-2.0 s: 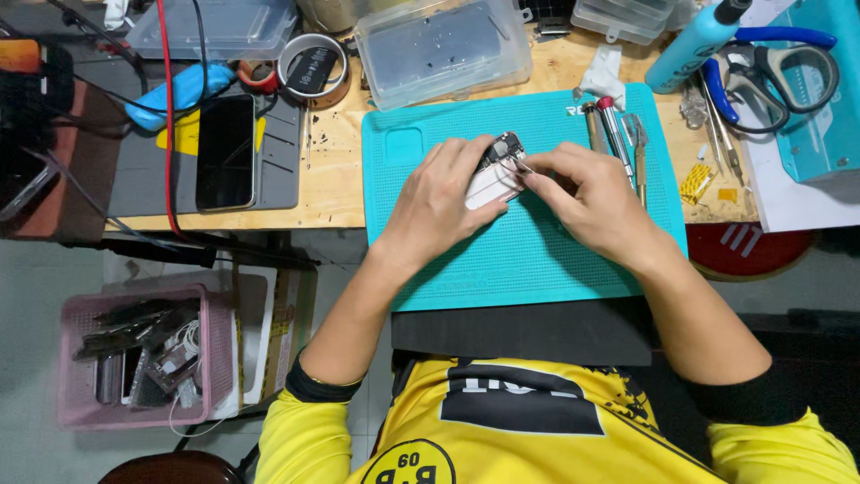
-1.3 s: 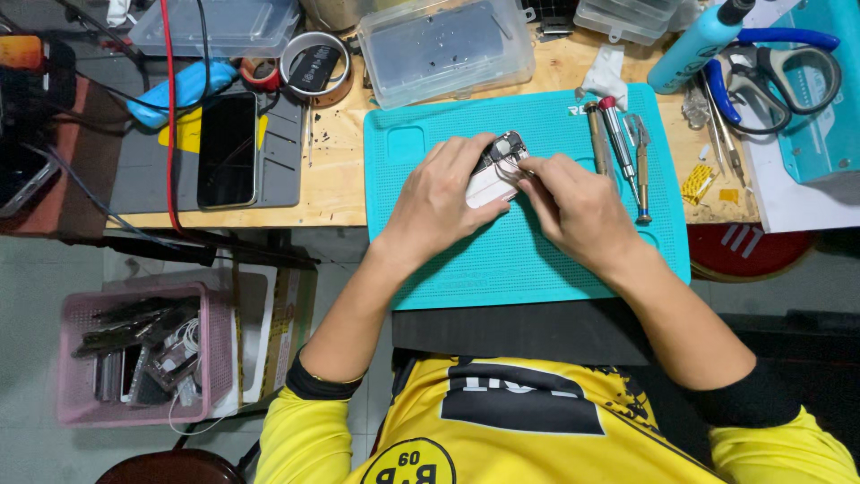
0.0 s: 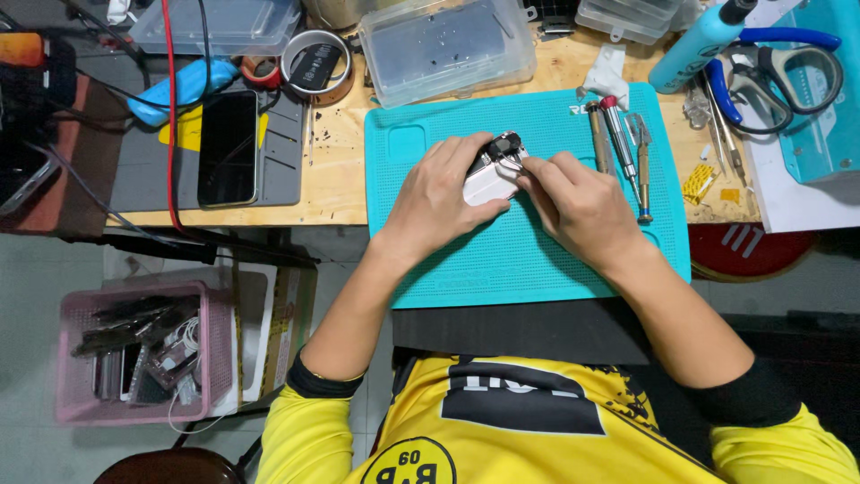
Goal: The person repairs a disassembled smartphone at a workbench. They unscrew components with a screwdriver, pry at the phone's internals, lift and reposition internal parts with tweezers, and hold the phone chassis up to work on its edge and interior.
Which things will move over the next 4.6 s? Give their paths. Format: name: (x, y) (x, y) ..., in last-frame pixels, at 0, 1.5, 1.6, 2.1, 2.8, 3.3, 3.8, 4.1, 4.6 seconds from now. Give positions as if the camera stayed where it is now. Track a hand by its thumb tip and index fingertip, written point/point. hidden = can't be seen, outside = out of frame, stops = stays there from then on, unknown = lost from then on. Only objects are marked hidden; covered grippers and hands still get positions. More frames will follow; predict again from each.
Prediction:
open smartphone chassis: (493, 173) (506, 189) (505, 189) (505, 195) (504, 193) (498, 192) (504, 195) (498, 192) (490, 183)
curved metal tweezers: (521, 167) (553, 171) (552, 171) (546, 170) (556, 163) (554, 169) (545, 168) (546, 166) (577, 145)
left hand: (504, 206)/(489, 135) (513, 197)/(506, 153) (514, 198)/(507, 156) (508, 184)/(503, 160) (502, 173)/(492, 165) (485, 189)/(478, 165) (496, 186)/(492, 163) (487, 189)/(480, 160) (457, 218)/(448, 163)
right hand: (521, 182)/(523, 162) (560, 182)/(554, 166) (559, 181)/(555, 166) (551, 181)/(546, 164) (553, 167)/(552, 161) (551, 175)/(552, 164) (550, 177)/(547, 165) (548, 177)/(548, 163) (576, 154)/(576, 134)

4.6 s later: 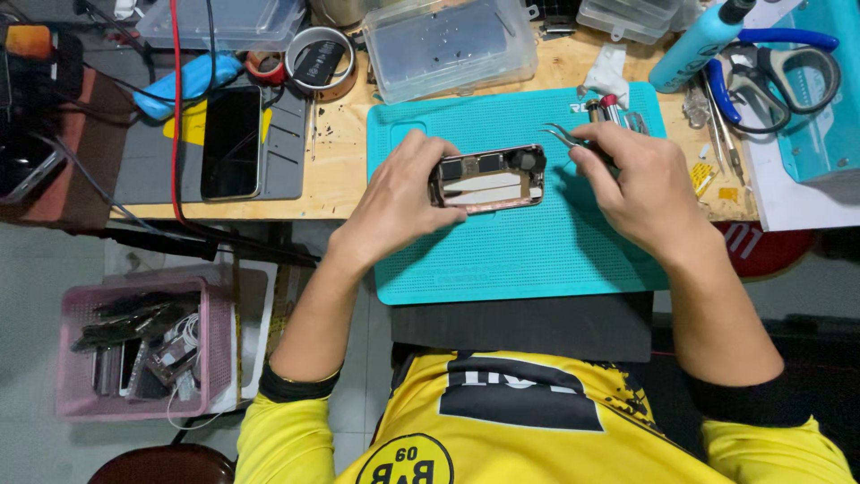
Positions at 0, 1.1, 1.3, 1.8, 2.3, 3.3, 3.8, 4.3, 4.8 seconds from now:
open smartphone chassis: (490, 180) (487, 167) (488, 167) (496, 161) (449, 111) (487, 147) stops
curved metal tweezers: (578, 142) (546, 166) (547, 167) (551, 158) (554, 158) (553, 178) stops
small metal SIM ejector tool: (636, 122) (636, 122) (636, 122) (636, 122) (636, 122) (636, 122) (633, 122) (606, 129) (575, 138)
left hand: (457, 215)/(450, 160) (472, 166)/(476, 153) (474, 166)/(478, 153) (484, 162)/(480, 147) (425, 100)/(424, 87) (502, 143)/(506, 128) stops
right hand: (576, 152)/(576, 132) (557, 185)/(545, 158) (558, 187)/(545, 161) (564, 176)/(550, 150) (548, 171)/(560, 154) (672, 133)/(673, 121) (620, 120)/(643, 99) (614, 120)/(643, 104) (627, 84)/(633, 80)

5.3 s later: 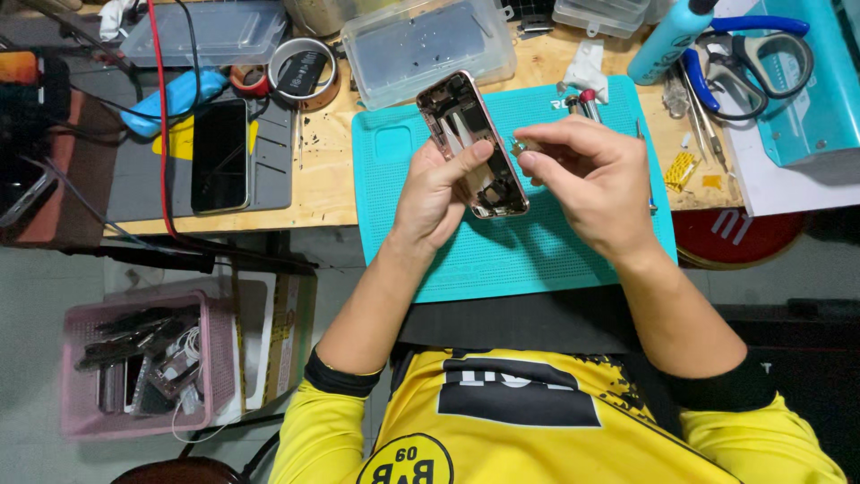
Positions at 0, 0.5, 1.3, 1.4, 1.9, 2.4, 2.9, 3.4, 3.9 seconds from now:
left hand: (483, 145)/(482, 126) (492, 160)/(499, 140) (493, 165)/(496, 145) (495, 165)/(496, 142) (493, 162)/(495, 138) (490, 163)/(490, 122) (489, 158)/(484, 107) (487, 157)/(466, 83) (494, 151)/(458, 80)
right hand: (525, 157)/(525, 131) (529, 155)/(529, 142) (528, 160)/(529, 147) (529, 159)/(529, 148) (526, 156)/(524, 145) (520, 154)/(512, 152) (513, 148)/(502, 148) (516, 143)/(510, 140) (522, 139)/(517, 133)

